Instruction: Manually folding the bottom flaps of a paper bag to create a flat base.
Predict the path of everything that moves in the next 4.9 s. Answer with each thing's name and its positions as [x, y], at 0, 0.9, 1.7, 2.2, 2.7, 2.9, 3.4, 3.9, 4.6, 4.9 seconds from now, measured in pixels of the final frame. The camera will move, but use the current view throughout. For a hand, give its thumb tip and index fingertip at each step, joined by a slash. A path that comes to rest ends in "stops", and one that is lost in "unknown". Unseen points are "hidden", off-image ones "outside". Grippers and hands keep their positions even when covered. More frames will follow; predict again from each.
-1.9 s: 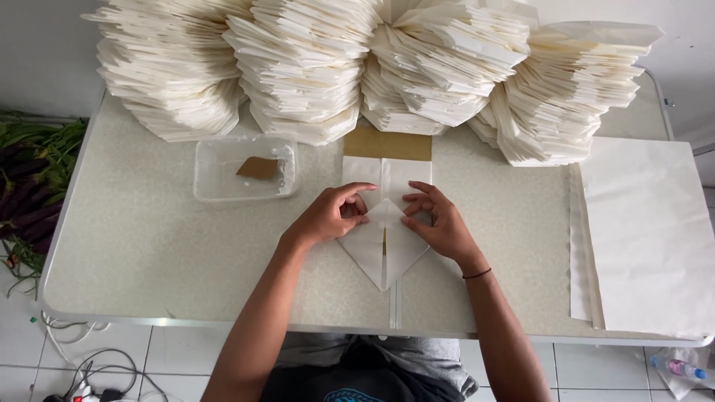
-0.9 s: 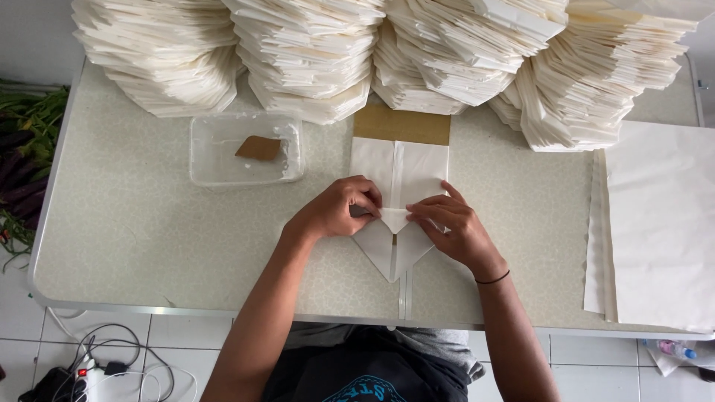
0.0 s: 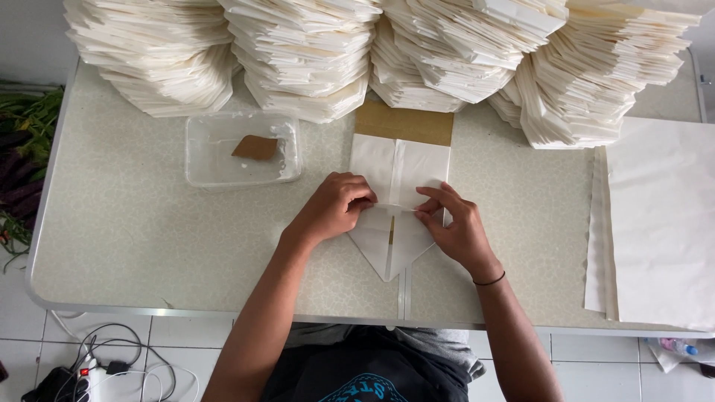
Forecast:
left hand: [373, 203]/[374, 205] [374, 204]/[377, 203] [373, 207]/[375, 212] [371, 224]/[375, 220] [369, 247]/[381, 228] [365, 247]/[381, 227] [364, 248]/[379, 230] [365, 249]/[378, 231] [362, 264]/[380, 234] [363, 264]/[380, 235]
right hand: [417, 215]/[414, 189] [416, 215]/[417, 187] [408, 223]/[411, 189] [404, 235]/[396, 214] [405, 231]/[394, 216] [407, 241]/[390, 221] [389, 262]/[383, 235] [388, 265]/[382, 236] [395, 280]/[393, 239] [398, 287]/[387, 276]

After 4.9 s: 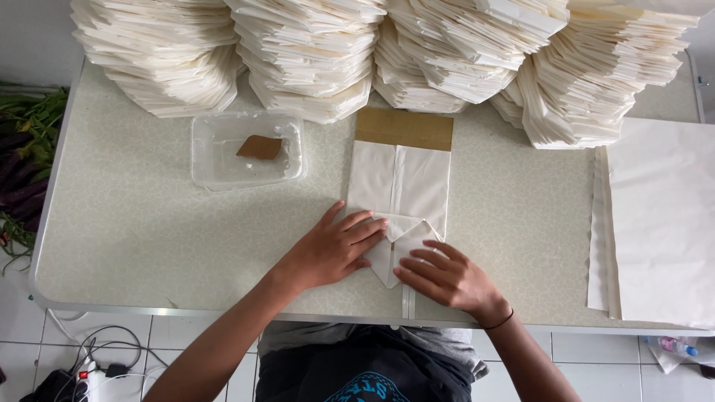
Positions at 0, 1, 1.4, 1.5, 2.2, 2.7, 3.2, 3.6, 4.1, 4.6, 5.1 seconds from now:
left hand: [368, 263]/[385, 233] [372, 265]/[387, 239] [382, 253]/[381, 246] [383, 247]/[379, 245] [386, 236]/[380, 237] [380, 235]/[377, 231] [379, 233]/[387, 216] [386, 224]/[391, 211] [389, 217]/[397, 198] [389, 220]/[393, 205] [390, 225]/[390, 209]
right hand: [403, 285]/[392, 274] [410, 257]/[407, 244] [410, 242]/[414, 224] [409, 242]/[416, 219] [404, 237]/[415, 204] [397, 231]/[412, 202] [392, 229]/[424, 175] [401, 224]/[404, 182] [410, 213]/[404, 184] [403, 235]/[400, 193] [399, 259]/[390, 211]

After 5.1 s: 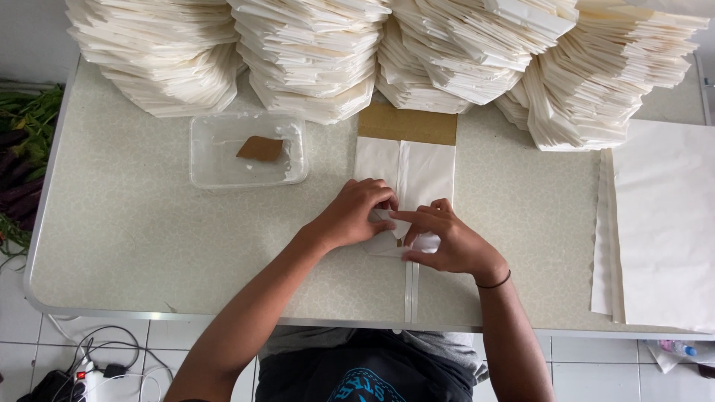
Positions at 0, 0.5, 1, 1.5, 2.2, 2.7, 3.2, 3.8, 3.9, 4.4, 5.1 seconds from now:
left hand: [393, 228]/[393, 212] [394, 227]/[393, 220] [376, 243]/[377, 235] [370, 271]/[385, 262] [359, 277]/[384, 279] [358, 277]/[388, 284] [365, 278]/[383, 253] [365, 295]/[386, 284] [367, 295]/[387, 284] [369, 271]/[386, 263] [377, 264]/[377, 260]
right hand: [402, 263]/[393, 215] [402, 250]/[396, 199] [412, 268]/[408, 215] [416, 270]/[399, 252] [406, 300]/[396, 275] [412, 315]/[397, 277] [410, 288]/[404, 251] [404, 309]/[395, 274] [402, 311]/[395, 278] [403, 290]/[391, 271] [407, 281]/[400, 261]

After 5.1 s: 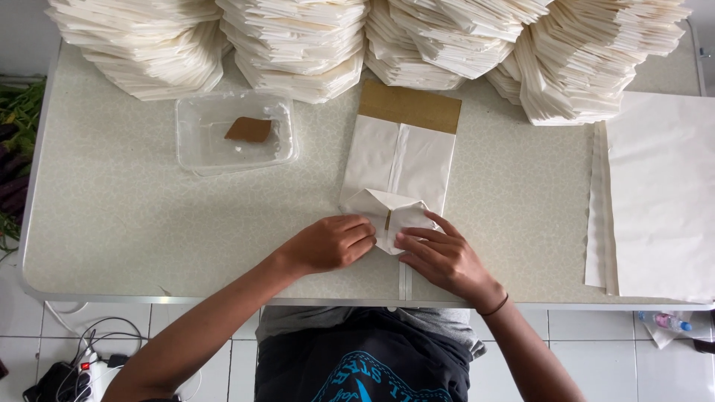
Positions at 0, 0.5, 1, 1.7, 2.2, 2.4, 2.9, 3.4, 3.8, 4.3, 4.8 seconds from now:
left hand: [371, 243]/[371, 239] [371, 241]/[372, 240] [371, 235]/[369, 235] [381, 221]/[378, 223] [375, 211]/[374, 215] [374, 209]/[375, 209] [377, 215]/[373, 211] [378, 216]/[374, 219] [379, 216]/[372, 219] [377, 209]/[373, 214] [375, 206]/[376, 192]
right hand: [400, 257]/[393, 237] [398, 255]/[397, 228] [389, 250]/[400, 194] [391, 231]/[407, 189] [386, 217]/[404, 186] [383, 214]/[405, 182] [391, 225]/[394, 194] [387, 235]/[389, 212] [384, 243]/[386, 216] [387, 215]/[394, 186] [382, 211]/[401, 159]

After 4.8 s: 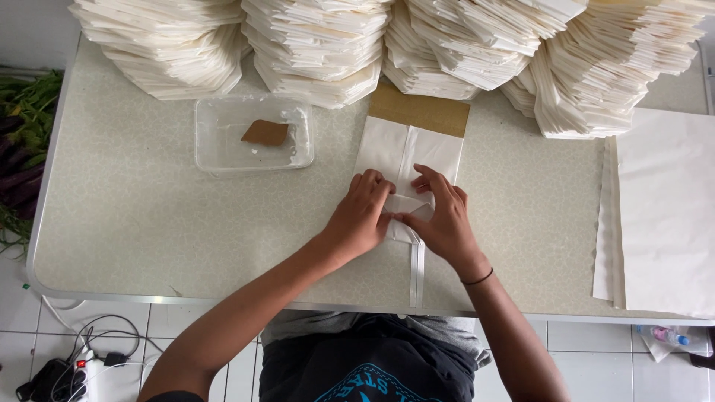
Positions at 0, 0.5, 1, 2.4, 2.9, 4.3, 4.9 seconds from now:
white paper bag with brown cardboard insert: [409, 163] [407, 163] [407, 161] [406, 162] [407, 163] [416, 83] [421, 81]
left hand: [388, 213]/[390, 199] [392, 218]/[391, 196] [393, 215]/[393, 194] [396, 189]/[392, 193] [399, 241]/[397, 188] [396, 180]/[380, 143] [395, 159]/[376, 132]
right hand: [396, 219]/[417, 167] [403, 222]/[411, 163] [403, 221]/[409, 158] [380, 276]/[401, 226] [396, 262]/[431, 217] [443, 165]/[490, 114] [430, 160]/[476, 113]

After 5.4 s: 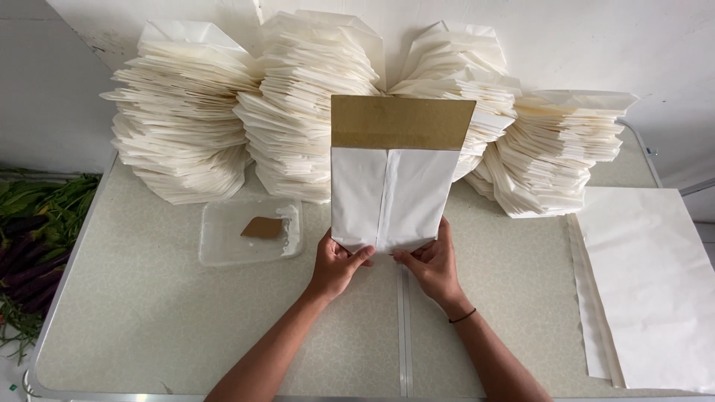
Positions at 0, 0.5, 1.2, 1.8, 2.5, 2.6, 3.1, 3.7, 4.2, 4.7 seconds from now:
white paper bag with brown cardboard insert: [392, 184] [394, 177] [442, 233] [446, 245] [435, 227] [431, 221] [411, 193] [398, 179] [394, 179] [385, 173]
left hand: [373, 247]/[359, 229] [353, 234]/[356, 223] [375, 267]/[386, 257] [380, 279]/[390, 274] [377, 268]/[388, 256] [374, 263]/[385, 250] [360, 249]/[365, 233] [364, 254]/[351, 222] [365, 257]/[348, 222] [358, 253]/[343, 223]
right hand: [399, 253]/[433, 205] [410, 247]/[437, 204] [441, 232]/[555, 208] [468, 220]/[558, 215] [436, 230]/[535, 207] [426, 234]/[522, 204] [395, 258]/[473, 206] [411, 259]/[456, 206] [405, 256]/[445, 203] [409, 250]/[436, 208]

